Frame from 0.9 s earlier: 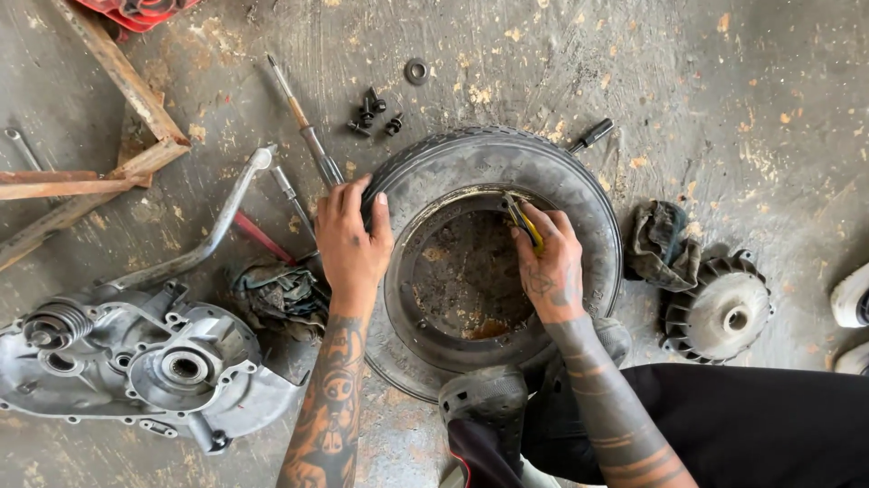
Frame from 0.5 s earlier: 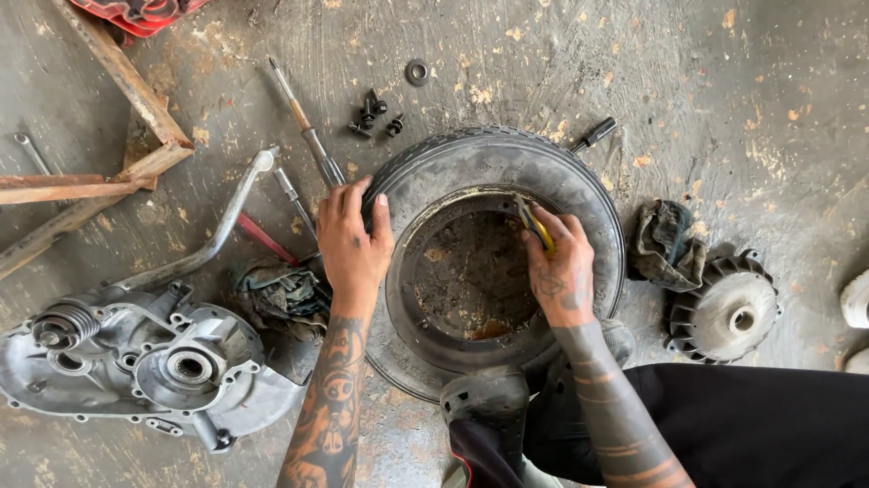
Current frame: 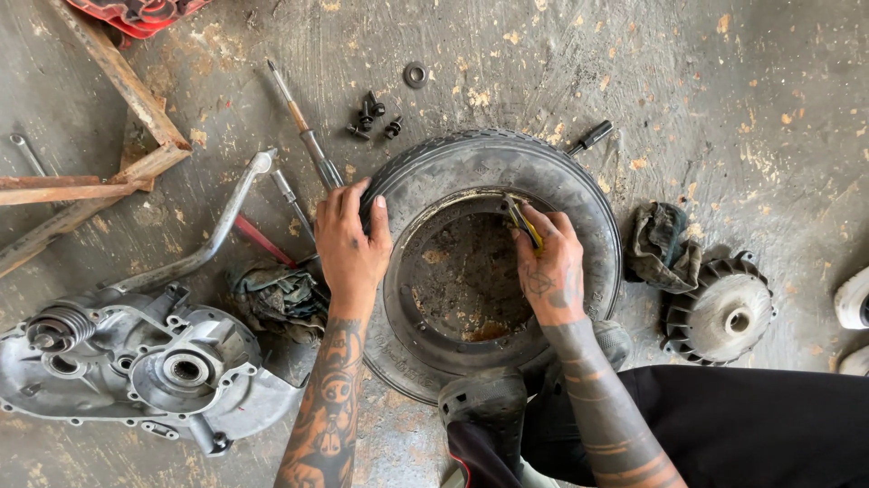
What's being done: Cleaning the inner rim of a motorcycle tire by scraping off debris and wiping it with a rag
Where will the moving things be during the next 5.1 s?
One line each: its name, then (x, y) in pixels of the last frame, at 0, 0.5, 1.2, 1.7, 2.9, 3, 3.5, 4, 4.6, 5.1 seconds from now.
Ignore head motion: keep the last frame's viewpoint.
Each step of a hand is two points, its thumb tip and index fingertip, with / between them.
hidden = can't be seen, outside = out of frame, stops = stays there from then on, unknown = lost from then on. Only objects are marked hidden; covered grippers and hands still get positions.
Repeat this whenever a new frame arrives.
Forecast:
yellow utility knife: (524, 224) (519, 223) (501, 221) (517, 225) (512, 223) (508, 224) (511, 221) (517, 222) (517, 215) (535, 212)
right hand: (517, 233)/(521, 207) (510, 230)/(514, 203) (492, 229)/(494, 199) (506, 235)/(512, 208) (500, 230)/(509, 202) (496, 230)/(503, 202) (498, 228)/(506, 204) (502, 225)/(509, 201) (509, 225)/(510, 200) (518, 209)/(499, 193)

